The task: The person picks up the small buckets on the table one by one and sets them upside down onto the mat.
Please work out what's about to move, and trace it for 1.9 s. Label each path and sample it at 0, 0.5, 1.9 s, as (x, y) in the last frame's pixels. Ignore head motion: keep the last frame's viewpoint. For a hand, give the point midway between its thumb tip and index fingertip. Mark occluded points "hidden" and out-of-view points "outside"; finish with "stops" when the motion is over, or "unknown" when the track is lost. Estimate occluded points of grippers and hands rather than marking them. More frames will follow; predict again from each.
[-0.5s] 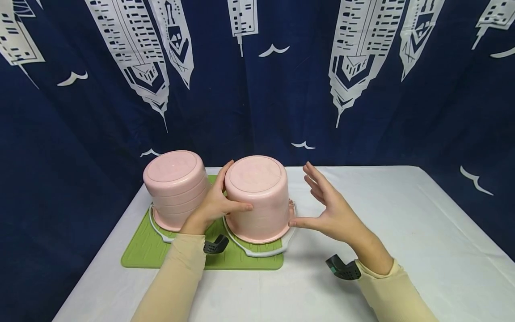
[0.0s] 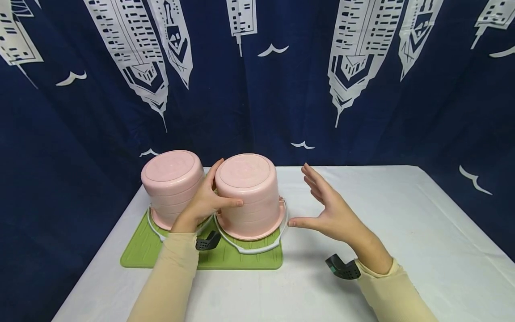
left hand: (237, 179) (233, 178) (252, 171)

